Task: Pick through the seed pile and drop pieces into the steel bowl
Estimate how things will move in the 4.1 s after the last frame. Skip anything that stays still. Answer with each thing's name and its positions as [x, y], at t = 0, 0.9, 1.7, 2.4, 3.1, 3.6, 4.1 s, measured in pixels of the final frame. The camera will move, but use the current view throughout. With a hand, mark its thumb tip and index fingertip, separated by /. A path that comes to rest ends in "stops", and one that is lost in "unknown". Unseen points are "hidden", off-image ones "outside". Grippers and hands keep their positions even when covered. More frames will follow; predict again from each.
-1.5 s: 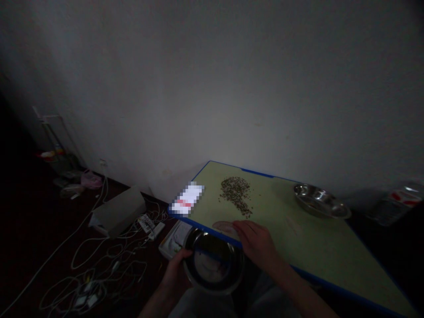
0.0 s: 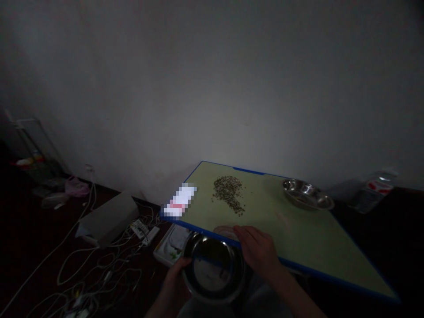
clear plastic lid: [227, 232] [253, 209] [251, 214] [249, 214] [244, 213] [243, 213] [241, 215]
left hand: [193, 260]/[203, 255] [194, 261]/[196, 264] [199, 262]/[202, 267] stops
right hand: [242, 236]/[233, 230] [264, 211]/[259, 210] [261, 215]/[256, 213] [259, 212]/[253, 209] [255, 210]/[248, 208] stops

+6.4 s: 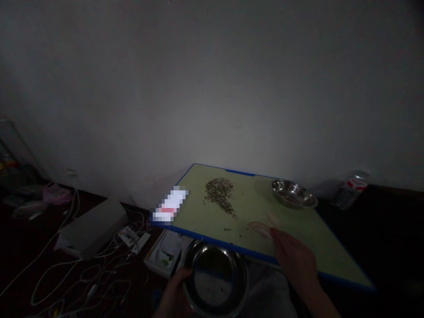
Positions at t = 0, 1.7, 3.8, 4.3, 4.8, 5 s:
clear plastic lid: [260, 230] [232, 236] [248, 230] [245, 225] [242, 221] [241, 222]
right hand: [277, 240]/[269, 232] [249, 239]/[238, 234] [262, 242]/[252, 236] [256, 234]/[250, 229] [252, 227]/[247, 225] [250, 227]/[245, 224]

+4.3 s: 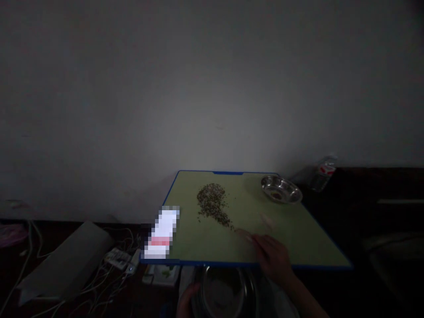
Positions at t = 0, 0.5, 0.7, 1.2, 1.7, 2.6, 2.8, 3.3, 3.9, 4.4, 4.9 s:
clear plastic lid: [245, 236] [241, 231] [241, 233] [238, 227] [235, 228] [224, 227] [223, 230] [230, 239] [215, 247] [226, 244] [239, 238]
right hand: [257, 244]/[251, 239] [252, 237]/[247, 234] [250, 237]/[244, 233] [247, 234]/[242, 230] [243, 233]/[238, 231] [235, 231]/[228, 228] [240, 235]/[229, 232] [249, 243]/[236, 241] [225, 264]/[217, 255] [234, 263]/[228, 255] [248, 258]/[242, 252]

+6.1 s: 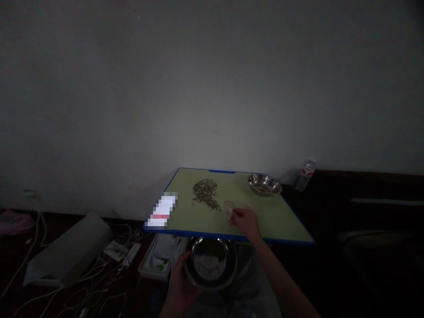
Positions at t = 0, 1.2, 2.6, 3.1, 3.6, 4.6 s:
clear plastic lid: [230, 209] [253, 205] [217, 199] [214, 200] [212, 202] [213, 204]
left hand: [193, 252]/[198, 252] [192, 252]/[198, 250] [183, 252]/[186, 250] unknown
right hand: [234, 212]/[230, 214] [259, 207]/[256, 209] [221, 195]/[218, 197] [221, 198]/[217, 197] [218, 199]/[215, 199] [217, 201]/[214, 202]

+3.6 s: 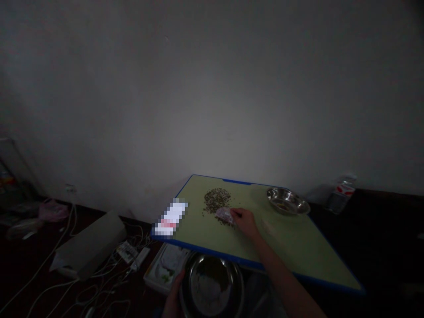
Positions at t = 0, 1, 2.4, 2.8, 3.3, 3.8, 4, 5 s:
clear plastic lid: [225, 215] [225, 217] [223, 220] [223, 221] [223, 222] stops
right hand: [231, 212]/[228, 211] [230, 214]/[226, 214] [229, 216]/[225, 217] [229, 217]/[226, 218] [229, 217]/[226, 220] [228, 218]/[225, 222] stops

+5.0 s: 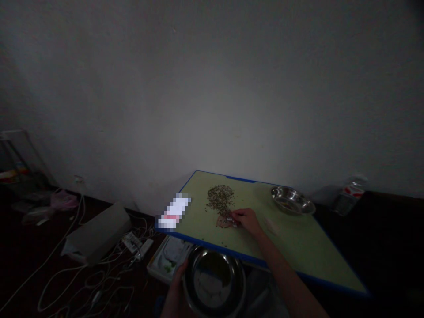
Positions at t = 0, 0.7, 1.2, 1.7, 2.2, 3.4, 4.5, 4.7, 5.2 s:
clear plastic lid: [225, 221] [226, 221] [226, 223] [237, 224] [238, 226] [241, 235] [239, 231] [237, 230] [233, 233]
right hand: [231, 215]/[229, 220] [232, 215]/[230, 221] [231, 216]/[231, 223] [243, 219]/[243, 228] [244, 221]/[244, 230] [249, 231]/[244, 235] [247, 226]/[243, 229] [245, 225]/[241, 230] [241, 228]/[237, 233]

